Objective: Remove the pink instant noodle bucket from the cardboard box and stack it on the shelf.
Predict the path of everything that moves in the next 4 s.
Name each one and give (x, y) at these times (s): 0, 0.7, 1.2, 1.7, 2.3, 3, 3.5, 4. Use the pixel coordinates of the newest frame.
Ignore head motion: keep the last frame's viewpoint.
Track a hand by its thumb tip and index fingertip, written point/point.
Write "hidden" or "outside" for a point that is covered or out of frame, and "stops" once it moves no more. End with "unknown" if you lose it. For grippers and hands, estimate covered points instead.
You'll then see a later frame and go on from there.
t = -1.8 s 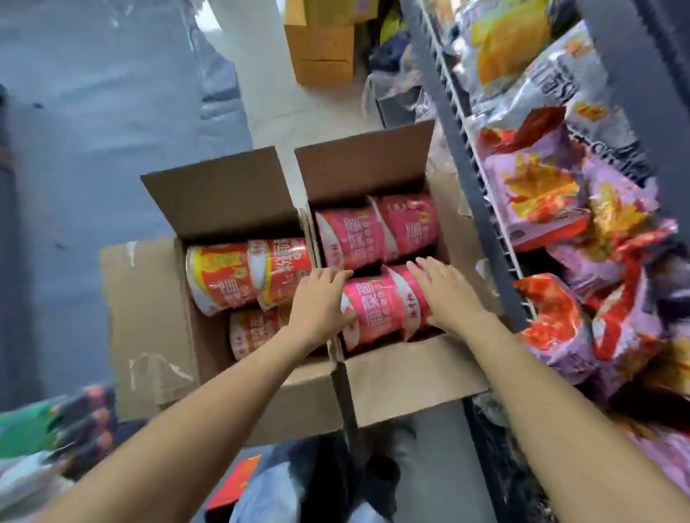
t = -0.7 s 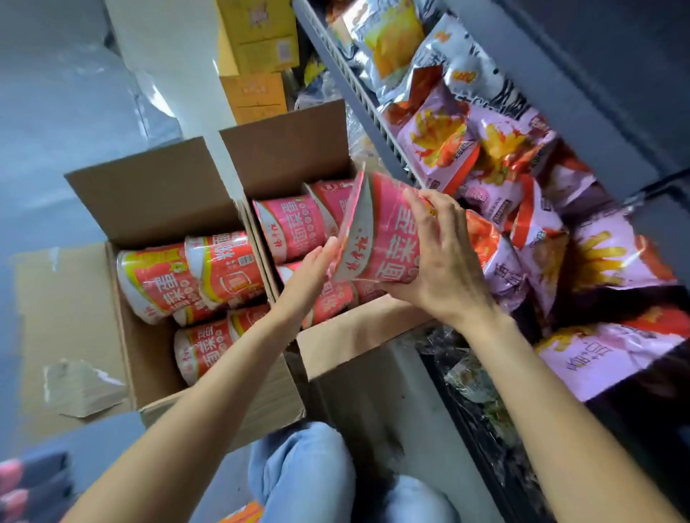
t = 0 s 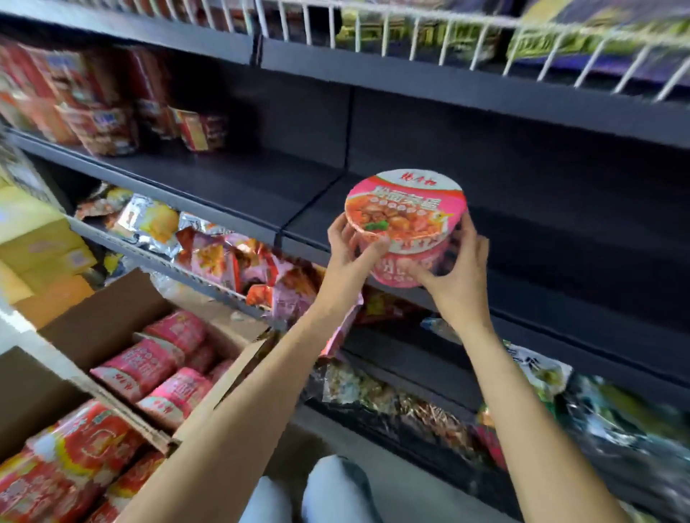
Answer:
pink instant noodle bucket: (405, 224) (679, 279) outside stops
pink instant noodle bucket: hidden hidden hidden hidden (180, 401) (270, 317) (624, 279) outside
left hand: (393, 242)/(358, 216) (629, 297)/(622, 244) (628, 280)/(634, 270) (217, 374)/(220, 353) (149, 414)/(120, 394) (242, 367)/(213, 308) (653, 329)/(565, 223) outside
right hand: (397, 260)/(456, 205) (673, 300)/outside (640, 296)/(644, 278) (270, 339)/(260, 335) (155, 416)/(167, 374) (286, 323)/(296, 309) (608, 345)/(668, 291) outside

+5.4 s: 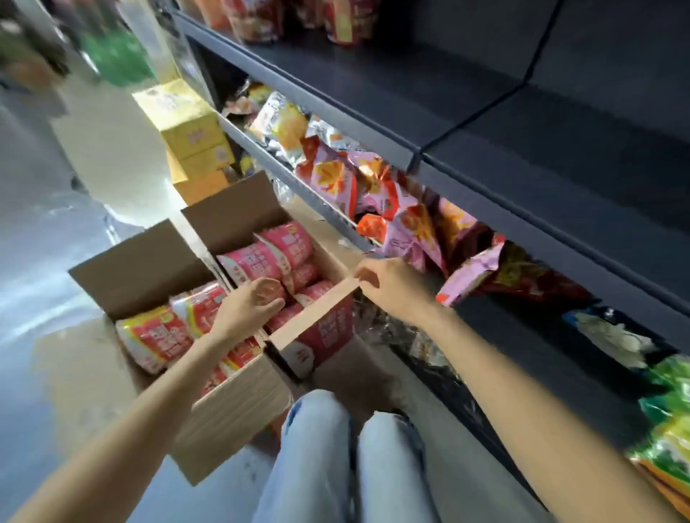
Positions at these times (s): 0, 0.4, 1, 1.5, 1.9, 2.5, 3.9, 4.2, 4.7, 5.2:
pink instant noodle bucket: (286, 246) (286, 246) (276, 245) (280, 251) (276, 248) (288, 200) hidden hidden hidden hidden
pink instant noodle bucket: (249, 266) (249, 266) (251, 264) (260, 269) (259, 270) (232, 237) outside outside outside outside
left hand: (286, 303)/(281, 288) (245, 273)/(220, 242) (256, 282)/(232, 244) (271, 291)/(252, 244) (269, 286)/(251, 244) (240, 226)/(221, 231) outside outside outside outside
right hand: (363, 279)/(353, 275) (290, 266)/(275, 229) (263, 255)/(270, 226) (298, 275)/(264, 232) (299, 269)/(257, 234) (291, 244)/(344, 182) outside outside unknown

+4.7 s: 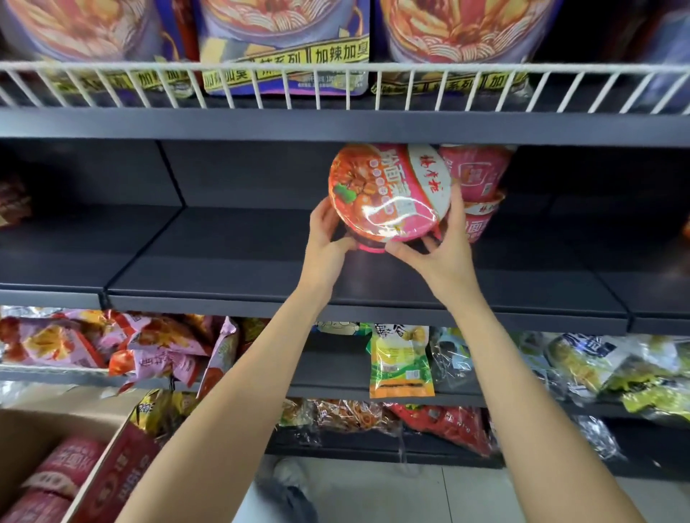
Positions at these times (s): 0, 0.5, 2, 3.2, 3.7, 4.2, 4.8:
pink instant noodle bucket: (389, 194) (380, 174) hidden hidden hidden hidden (370, 169)
pink instant noodle bucket: hidden hidden (108, 477) (43, 401) (55, 392) (1, 380) (264, 314)
pink instant noodle bucket: outside outside outside (91, 513) (99, 508) outside (39, 355)
left hand: (360, 245)/(340, 203) (360, 208)/(347, 168) outside (100, 502)/(82, 483) outside/(125, 474) outside outside/(48, 362)
right hand: (386, 244)/(444, 187) (381, 224)/(392, 191) (104, 479)/(81, 481) (56, 436)/(75, 366) (56, 423)/(88, 362) outside/(58, 346) (236, 372)/(313, 289)

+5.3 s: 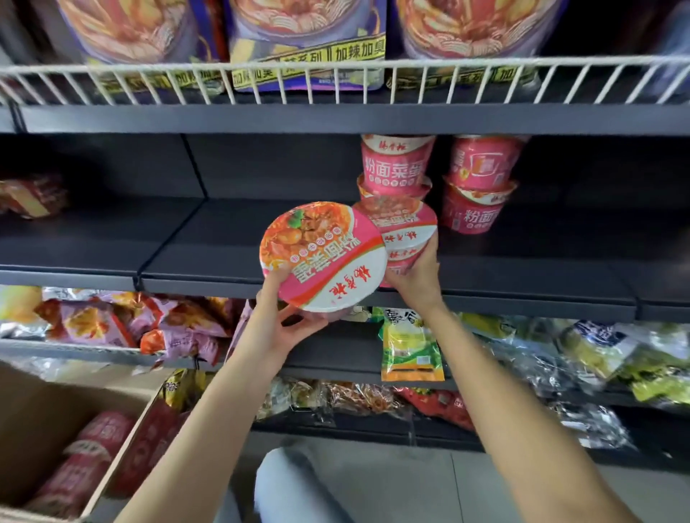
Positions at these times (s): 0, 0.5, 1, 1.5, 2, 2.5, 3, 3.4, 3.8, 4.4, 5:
pink instant noodle bucket: (399, 232) (412, 253) stops
pink instant noodle bucket: (323, 257) (369, 221) (421, 192) (425, 190) (394, 195) stops
pink instant noodle bucket: (109, 438) (109, 438) (109, 438) (109, 438) (109, 438) (109, 438) (103, 440) (99, 434) (67, 392) (85, 366) (25, 361)
pink instant noodle bucket: (67, 482) (67, 482) (67, 482) (67, 482) (67, 482) (67, 482) (67, 482) (67, 482) (67, 482) (102, 476) (54, 436)
left hand: (295, 264)/(301, 266) (305, 210)/(338, 220) (410, 241)/(380, 200) (418, 262)/(390, 215) (175, 378)/(189, 356) outside (13, 498)/outside (12, 499)/outside (41, 460)/(14, 447) (127, 479)/(94, 456) (73, 429)/(23, 427)
right hand: (369, 262)/(423, 226) (358, 286)/(416, 200) (424, 235)/(471, 182) (427, 237)/(466, 199) (237, 347)/(231, 347) (73, 434)/(53, 424) (111, 448)/(55, 448) (103, 463)/(67, 434) (64, 423)/(87, 363) (87, 394)/(119, 344) (33, 386)/(91, 327)

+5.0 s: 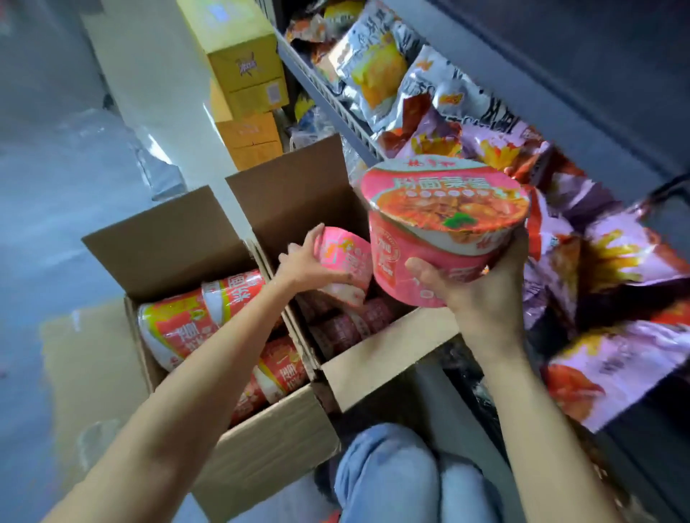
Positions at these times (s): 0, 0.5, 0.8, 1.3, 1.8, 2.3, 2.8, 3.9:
pink instant noodle bucket: (340, 264) (596, 496) hidden hidden hidden hidden hidden hidden
left hand: (358, 277)/(321, 225) (394, 374)/(501, 298) unknown

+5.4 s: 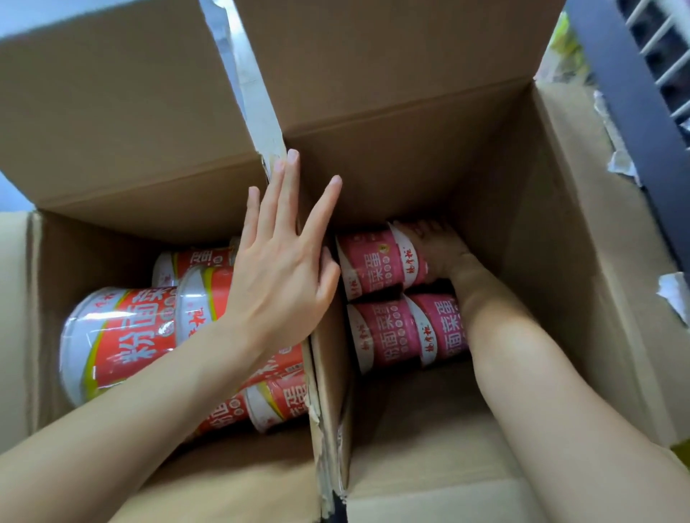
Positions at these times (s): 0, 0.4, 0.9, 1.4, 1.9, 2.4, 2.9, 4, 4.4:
pink instant noodle bucket: (423, 251) (447, 253) hidden hidden hidden hidden hidden hidden hidden
pink instant noodle bucket: (369, 262) (369, 262) (369, 262) (369, 262) (369, 262) (369, 262) (380, 265) outside hidden
right hand: (402, 285)/(394, 215) (432, 295)/(422, 204) unknown

